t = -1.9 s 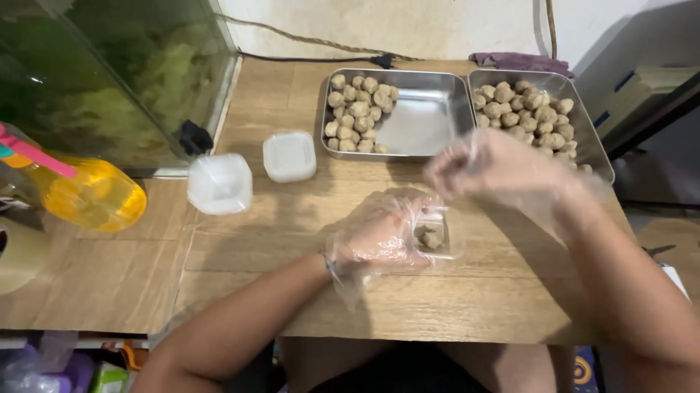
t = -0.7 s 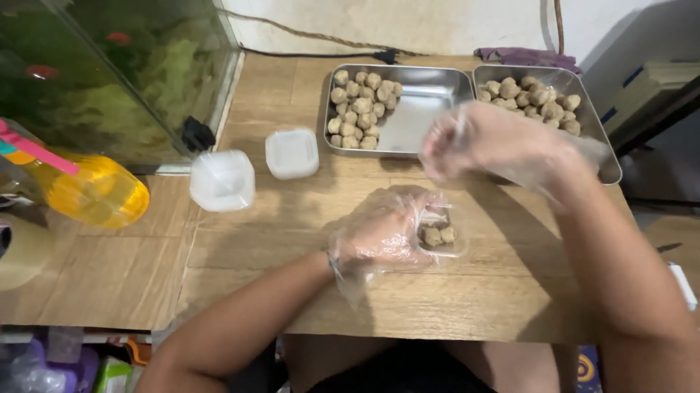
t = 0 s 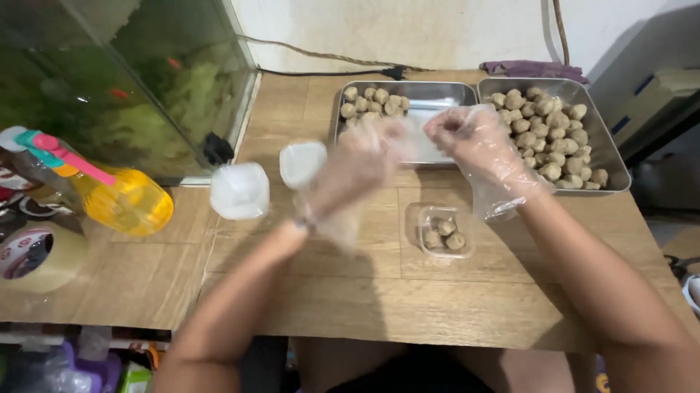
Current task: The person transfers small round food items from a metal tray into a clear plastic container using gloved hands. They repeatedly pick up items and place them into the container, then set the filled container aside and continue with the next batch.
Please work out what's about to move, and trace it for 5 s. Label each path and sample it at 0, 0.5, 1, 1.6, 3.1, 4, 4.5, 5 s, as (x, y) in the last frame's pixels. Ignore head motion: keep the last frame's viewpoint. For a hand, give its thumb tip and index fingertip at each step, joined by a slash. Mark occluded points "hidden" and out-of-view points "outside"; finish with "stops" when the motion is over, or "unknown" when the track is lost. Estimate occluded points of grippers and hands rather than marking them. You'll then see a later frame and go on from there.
clear plastic container: (445, 231) (445, 231) (445, 231) (445, 231) (445, 231) (447, 238) (538, 291) hidden
clear plastic lid: (303, 163) (303, 163) (303, 163) hidden (433, 158) (450, 232) (543, 287) hidden
beige meatball: hidden hidden (456, 210) (462, 242) (462, 242) (460, 241) hidden hidden
left hand: (412, 183)/(400, 148) (360, 130)/(357, 144) (451, 195)/(457, 195) (369, 194)/(352, 171) (457, 184)/(459, 145) (446, 227)/(447, 214) (527, 271)/(522, 286) (317, 206)/(317, 172)
right hand: (426, 133)/(426, 130) (456, 123)/(453, 125) (459, 120)/(462, 120) (457, 120)/(455, 111) (421, 198)/(401, 132) (433, 269)/(431, 214) (423, 102)/(422, 84) (407, 172)/(404, 172)

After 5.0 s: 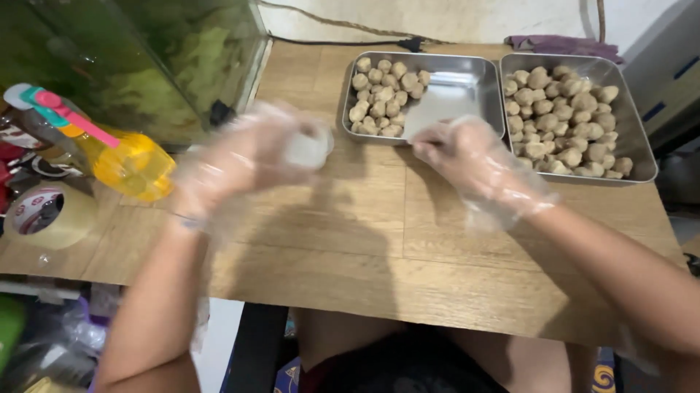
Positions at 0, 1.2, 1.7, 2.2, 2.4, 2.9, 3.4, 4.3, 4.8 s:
clear plastic container: hidden (396, 180) (460, 209) (467, 215) (452, 235) (461, 298) (444, 225) (453, 318) (443, 211)
beige meatball: hidden hidden hidden hidden hidden hidden hidden (453, 301) (446, 243)
left hand: (319, 182)/(322, 146) (347, 145)/(367, 135) (392, 117)/(387, 94) (439, 199)/(447, 186) (437, 180)/(444, 169) (392, 125)/(401, 113) (465, 203)/(463, 213) (440, 369)/(463, 243) (433, 230)/(444, 217)
right hand: (414, 152)/(412, 151) (468, 175)/(459, 151) (472, 206)/(465, 196) (471, 170)/(471, 168) (469, 172)/(469, 169) (435, 253)/(408, 220) (495, 232)/(495, 209) (435, 218)/(423, 216) (446, 205)/(438, 174)

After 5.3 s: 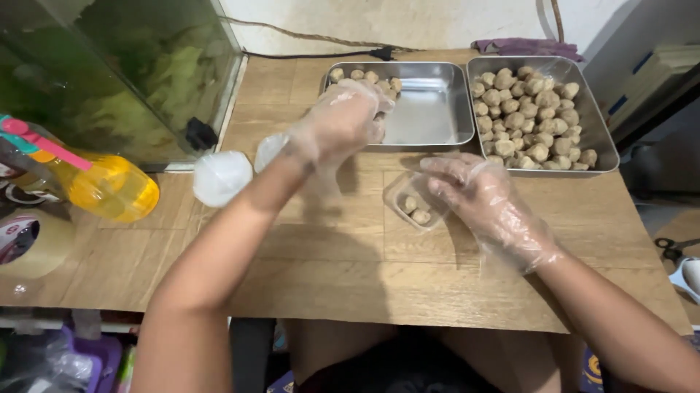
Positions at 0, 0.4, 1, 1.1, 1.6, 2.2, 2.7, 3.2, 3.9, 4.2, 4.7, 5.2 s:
clear plastic lid: (269, 151) (269, 151) (269, 151) (269, 151) (269, 151) (283, 155) (342, 132) (420, 199) (408, 209) (412, 213) (417, 213) (421, 207)
beige meatball: (409, 204) (410, 211) (412, 216) (410, 219) (409, 219) (402, 218) (402, 220) (403, 221) (403, 221) (404, 222) (408, 221) (413, 217)
beige meatball: hidden hidden hidden hidden (420, 167) (407, 199) (407, 202) (407, 203) (407, 204) (408, 205) (412, 203) (416, 200)
left hand: (383, 118)/(377, 108) (371, 123)/(376, 118) (394, 135)/(382, 128) (391, 138)/(384, 131) (429, 180)/(427, 167) (296, 193)/(281, 153) (373, 189)/(376, 138) (413, 156)/(429, 196) (396, 200)/(400, 192) (403, 206)/(405, 200) (409, 200)/(417, 192) (411, 211)/(414, 181)
right hand: (422, 193)/(419, 181) (418, 187)/(413, 175) (422, 189)/(414, 183) (419, 191)/(412, 186) (433, 159)/(419, 156) (416, 198)/(409, 189) (420, 201)/(426, 143) (408, 238)/(425, 160) (413, 252)/(423, 180) (415, 252)/(427, 190) (422, 257)/(428, 186) (428, 244)/(426, 180)

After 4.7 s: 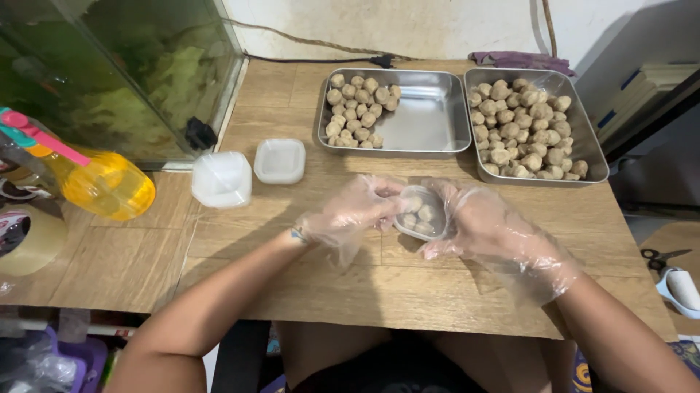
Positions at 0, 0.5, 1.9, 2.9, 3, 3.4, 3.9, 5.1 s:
clear plastic container: (221, 178) (221, 178) (220, 177) (436, 236) (441, 235) (430, 237) (416, 223) (416, 223)
left hand: (410, 199)/(417, 192) (411, 211)/(414, 181) (221, 210)/(231, 170) (442, 244)/(467, 202) (435, 265)/(475, 207) (354, 152)/(345, 148) (397, 201)/(402, 186) (379, 143)/(380, 135)
right hand: (420, 256)/(427, 187) (427, 244)/(425, 181) (424, 185)/(421, 175) (451, 226)/(436, 220) (455, 226)/(447, 236) (442, 228)/(438, 226) (369, 143)/(370, 138) (438, 185)/(438, 187)

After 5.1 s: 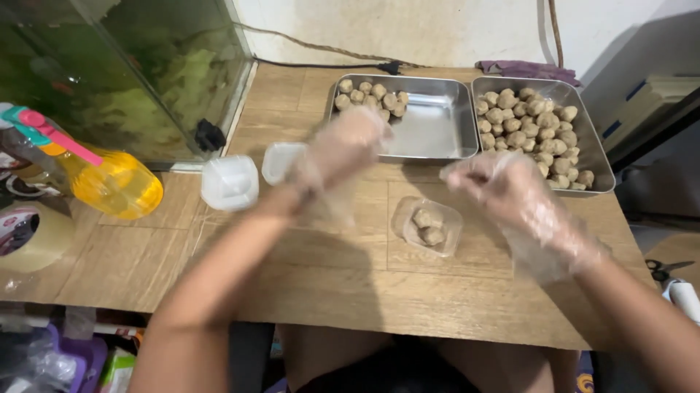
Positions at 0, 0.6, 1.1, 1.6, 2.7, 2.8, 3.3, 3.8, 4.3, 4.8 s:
clear plastic container: (432, 227) (432, 227) (432, 227) (425, 238) (440, 230) (440, 231) (437, 229) (433, 228) (432, 228) (532, 297)
clear plastic lid: (281, 162) (281, 162) (281, 162) (281, 162) (301, 159) (296, 152) (440, 218) (433, 222) (433, 223) (533, 293)
beige meatball: (422, 219) (422, 219) (420, 227) (419, 235) (424, 236) (424, 236) (423, 235) (421, 234) hidden hidden
left hand: (389, 149)/(390, 141) (388, 146)/(379, 143) (418, 244)/(406, 243) (400, 207)/(406, 194) (288, 182)/(294, 150) (289, 167)/(286, 152) (447, 210)/(460, 189) (418, 206)/(417, 199) (428, 223)/(428, 213) (467, 227)/(469, 216)
right hand: (448, 193)/(448, 194) (385, 149)/(385, 144) (395, 158)/(396, 151) (461, 216)/(458, 231) (447, 209)/(445, 205) (448, 207)/(446, 202) (429, 249)/(441, 182) (420, 270)/(430, 206) (414, 259)/(420, 197) (386, 109)/(381, 110)

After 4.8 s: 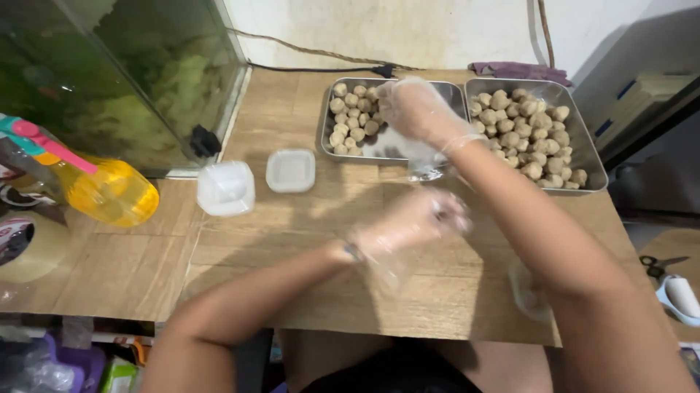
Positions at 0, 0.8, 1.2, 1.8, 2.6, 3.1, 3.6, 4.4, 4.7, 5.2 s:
clear plastic container: (225, 188) (232, 183) (231, 181) (428, 241) (424, 236) (428, 240) (420, 243) (421, 236) stops
beige meatball: hidden (409, 147) (409, 147) (409, 147) (420, 131) (426, 189) (431, 249) (424, 247) stops
beige meatball: hidden (373, 135) (373, 135) (373, 135) (373, 135) (373, 135) (373, 135) (373, 135) (373, 135) (404, 244)
beige meatball: hidden (384, 122) (384, 122) (384, 122) (384, 122) (384, 122) (384, 122) (410, 187) (422, 217) hidden
left hand: (464, 225)/(467, 215) (228, 212)/(236, 171) (219, 200)/(239, 162) (424, 292)/(450, 211) (388, 133)/(381, 130) (416, 258)/(413, 256) (413, 251)/(411, 238) (399, 125)/(402, 115) (418, 228)/(429, 215) (406, 236)/(403, 240)
right hand: (382, 110)/(377, 111) (422, 156)/(421, 150) (432, 158)/(448, 183) (453, 184)/(445, 179) (416, 133)/(414, 125) (437, 264)/(437, 249) (447, 245)/(441, 252) (431, 133)/(427, 131) (434, 129)/(431, 128) (397, 124)/(396, 119)

